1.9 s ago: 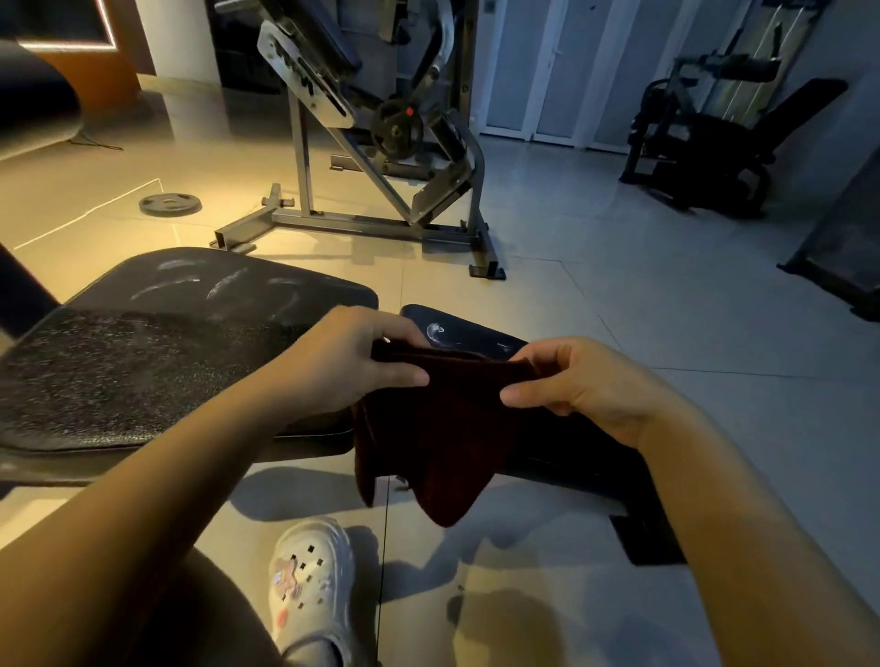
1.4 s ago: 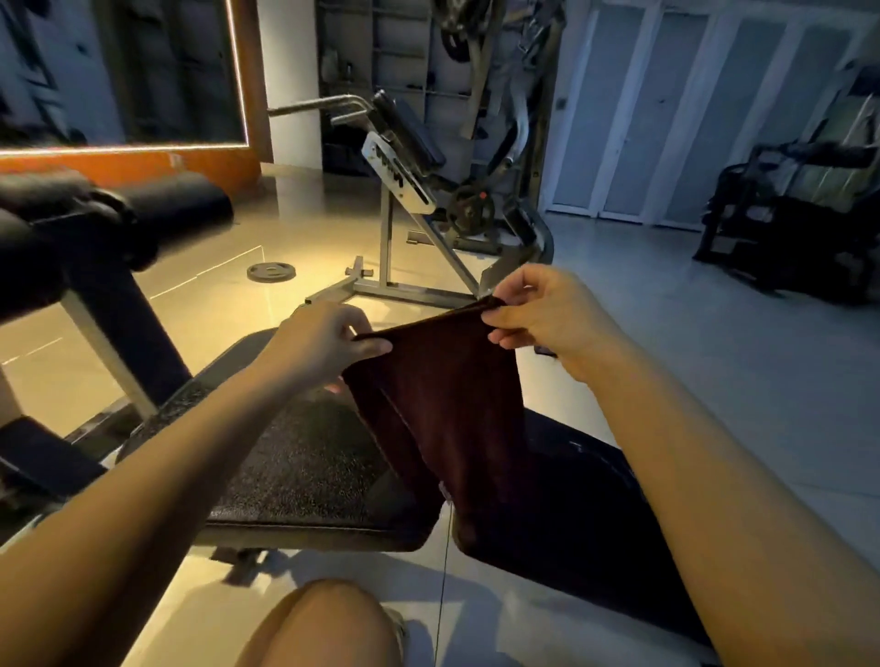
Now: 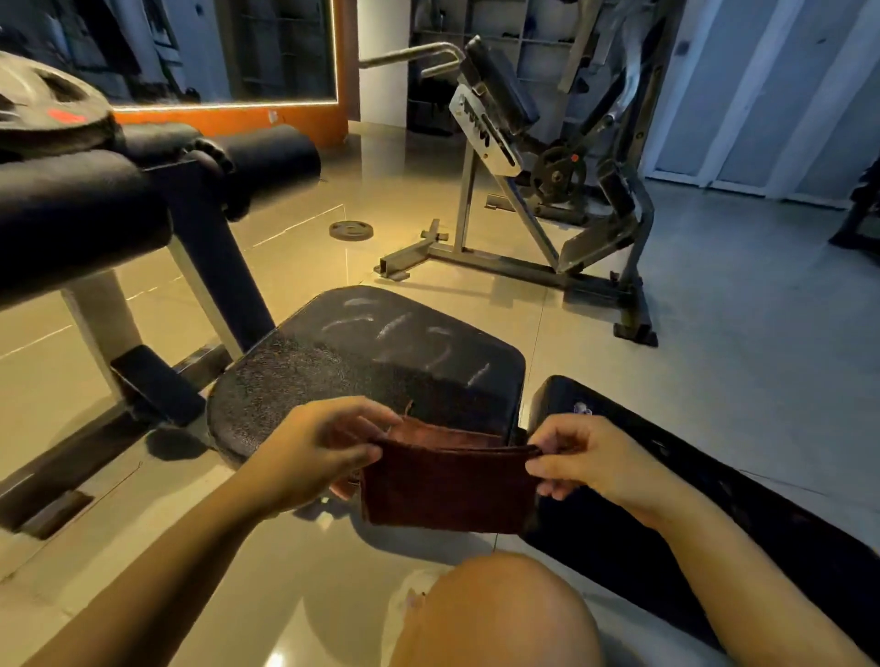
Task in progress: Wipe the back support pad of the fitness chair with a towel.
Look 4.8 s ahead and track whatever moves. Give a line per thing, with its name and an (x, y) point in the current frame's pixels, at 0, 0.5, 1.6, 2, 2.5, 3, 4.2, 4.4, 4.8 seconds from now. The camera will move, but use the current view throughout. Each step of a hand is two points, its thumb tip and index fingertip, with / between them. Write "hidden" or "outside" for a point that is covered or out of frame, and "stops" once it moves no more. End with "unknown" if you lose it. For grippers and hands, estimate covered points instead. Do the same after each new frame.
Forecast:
dark red towel: (448, 479) (438, 466) (255, 379) (302, 389) (326, 398) (222, 416) (497, 463) (559, 474) (656, 531)
left hand: (375, 449)/(401, 427) (494, 500)/(496, 465) (306, 371)/(293, 340) (356, 390)/(360, 358) (387, 392)/(378, 360) (243, 388)/(228, 370) (555, 463)/(533, 423) (604, 490)/(583, 441) (719, 566)/(711, 519)
right hand: (525, 470)/(531, 463) (502, 433)/(509, 408) (444, 446)/(452, 417) (448, 448)/(451, 418) (452, 444)/(455, 418) (465, 442)/(457, 421) (705, 531)/(686, 502) (731, 544)/(705, 514) (795, 586)/(761, 557)

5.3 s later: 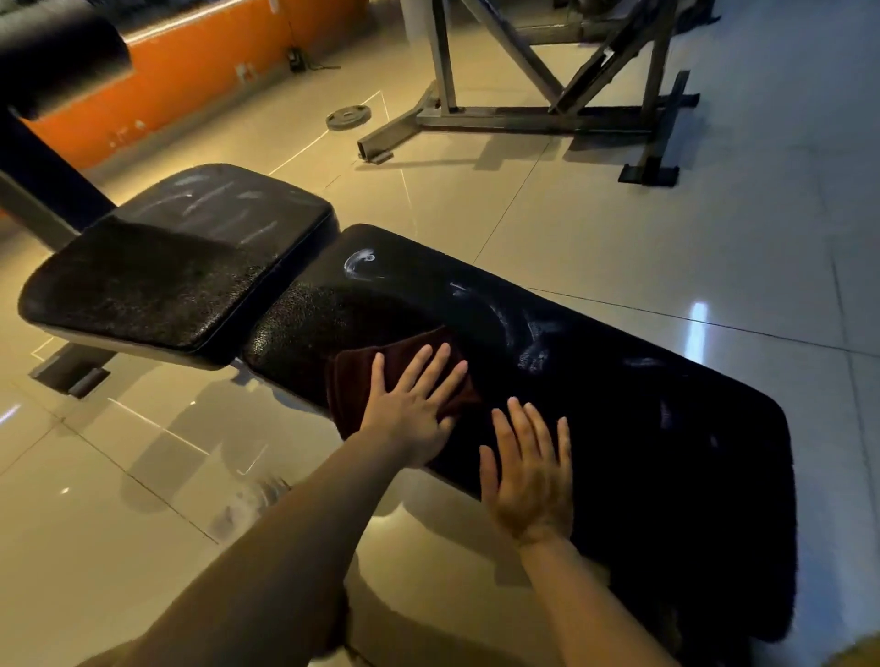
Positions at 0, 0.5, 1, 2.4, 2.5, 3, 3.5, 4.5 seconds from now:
dark red towel: (392, 385) (292, 352) (290, 328) (275, 320) (276, 325) (486, 445) (355, 392) (454, 413)
left hand: (459, 406)/(466, 354) (347, 359)/(345, 318) (350, 310)/(337, 277) (304, 301)/(287, 276) (317, 308)/(302, 279) (554, 461)/(528, 425) (408, 355)/(389, 330) (484, 418)/(446, 392)
right hand: (490, 436)/(500, 419) (486, 438)/(500, 413) (486, 441)/(500, 414) (494, 448)/(503, 414) (493, 447)/(501, 413) (580, 439)/(559, 402) (722, 443)/(712, 414) (723, 471)/(714, 432)

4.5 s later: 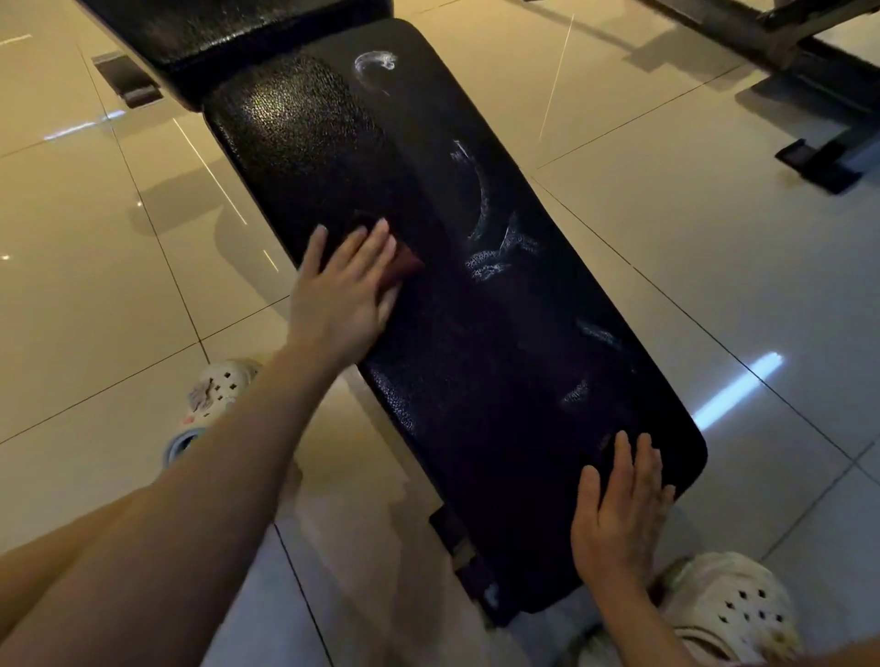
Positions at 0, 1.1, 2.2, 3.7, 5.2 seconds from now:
dark red towel: (371, 268) (323, 223) (412, 363) outside outside
left hand: (393, 287)/(381, 248) (355, 219)/(321, 173) (450, 371)/(425, 320) unknown
right hand: (590, 468)/(620, 436) (587, 470)/(624, 436) (589, 468)/(619, 432) outside outside

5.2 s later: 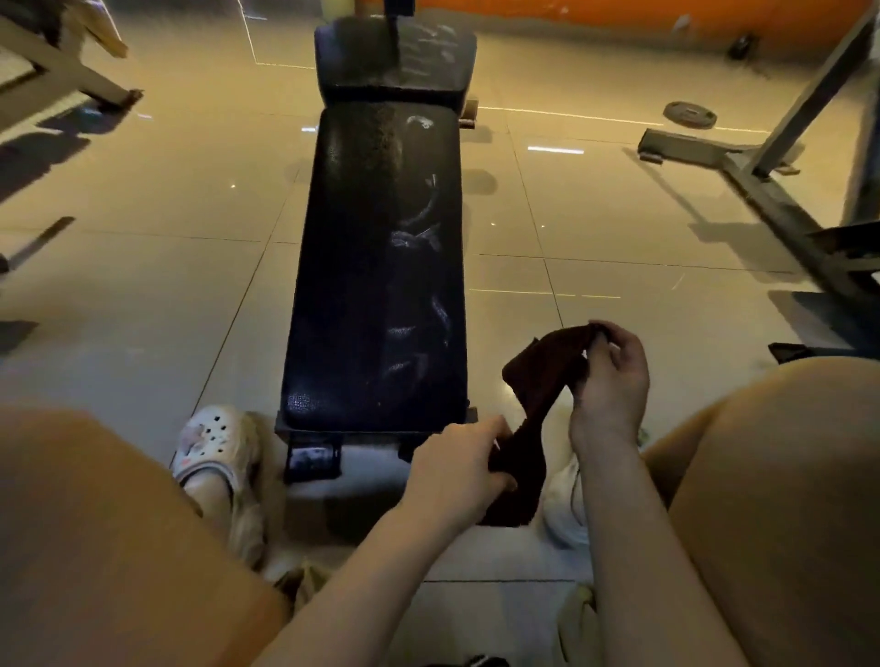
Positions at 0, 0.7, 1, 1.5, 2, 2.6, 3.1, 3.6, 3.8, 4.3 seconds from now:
dark red towel: (533, 406) (561, 400) (493, 342) (443, 372) (429, 376) (429, 374) (438, 352) (439, 337) (434, 314) (428, 371)
left hand: (515, 466)/(511, 426) (524, 452)/(513, 439) (502, 427)/(488, 413) (450, 426)/(442, 417) (437, 457)/(431, 444) (342, 409)/(336, 336) (345, 419)/(336, 343) stops
right hand: (590, 338)/(591, 325) (585, 293)/(577, 282) (525, 279)/(518, 267) (418, 314)/(409, 310) (415, 351)/(417, 326) (398, 394)/(400, 359) (394, 343)/(403, 311) (403, 317)/(421, 285) (402, 302)/(420, 275) (388, 367)/(405, 335)

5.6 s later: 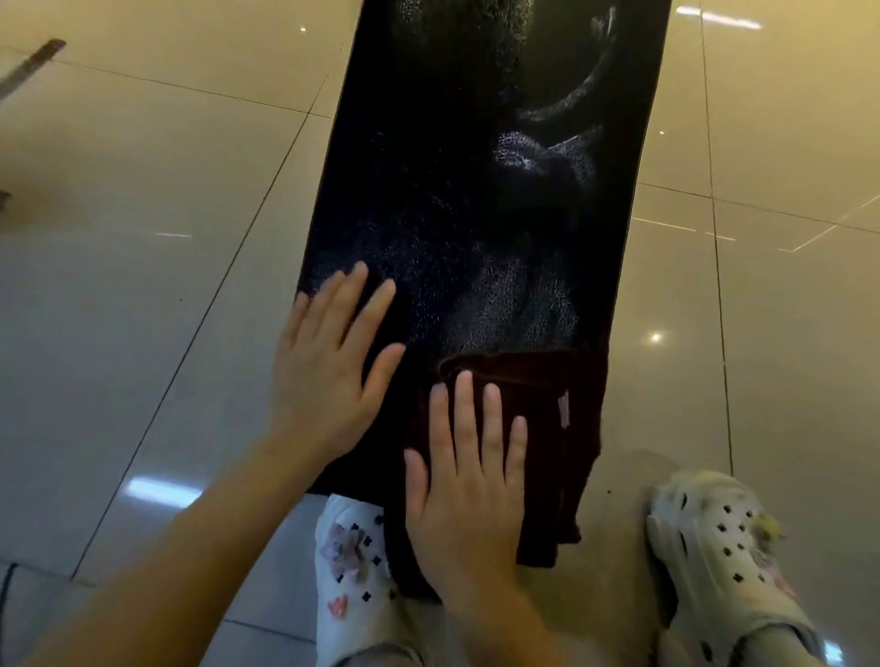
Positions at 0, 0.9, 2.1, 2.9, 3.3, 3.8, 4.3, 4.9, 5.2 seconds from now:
dark red towel: (502, 440) (525, 404) (554, 410) (519, 431) (551, 320) (523, 412) (522, 408) (538, 395) (557, 479)
left hand: (394, 336)/(378, 278) (385, 345)/(381, 287) (385, 349)/(379, 291) (384, 345)/(380, 288) (382, 347)/(378, 289) (382, 348)/(378, 290) (381, 348)/(377, 290) (389, 351)/(378, 295) (431, 298)/(406, 242)
right hand: (417, 444)/(447, 384) (506, 317)/(554, 262) (506, 404)/(534, 352) (428, 445)/(458, 381) (482, 286)/(524, 231) (438, 402)/(469, 340) (510, 349)/(555, 297) (533, 335)/(587, 288) (540, 493)/(578, 457)

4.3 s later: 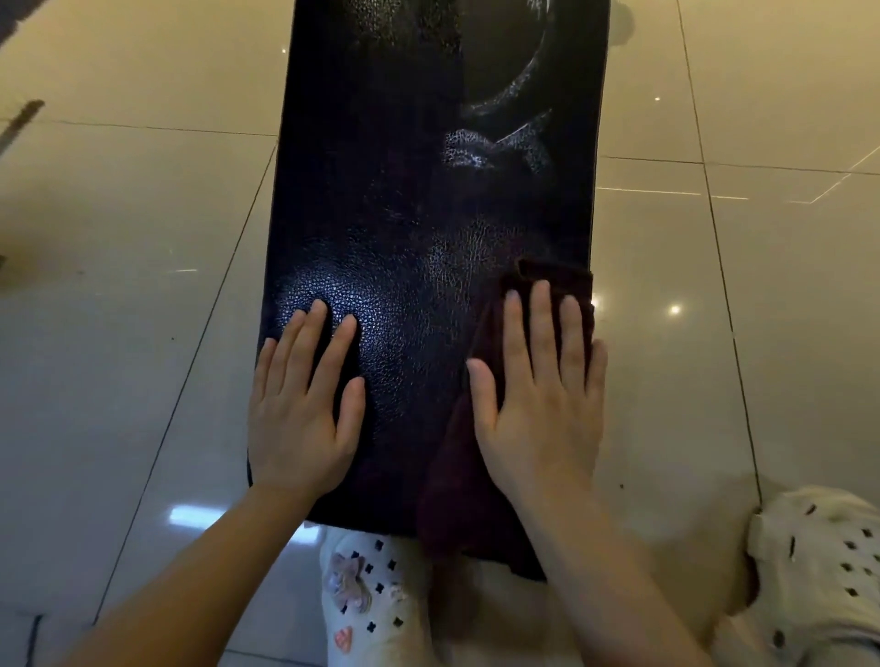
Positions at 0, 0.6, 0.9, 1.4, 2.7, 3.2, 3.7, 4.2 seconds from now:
dark red towel: (502, 419) (517, 404) (547, 490) (564, 394) (593, 420) (575, 314) (569, 298) (592, 315)
left hand: (351, 372)/(341, 313) (359, 375)/(344, 317) (393, 315)/(364, 261) stops
right hand: (483, 358)/(524, 298) (504, 342)/(557, 285) (529, 508)/(570, 464) (556, 328)/(590, 284) (566, 410)/(584, 352) (558, 281)/(590, 241) (563, 220)/(584, 192) (570, 287)/(589, 251)

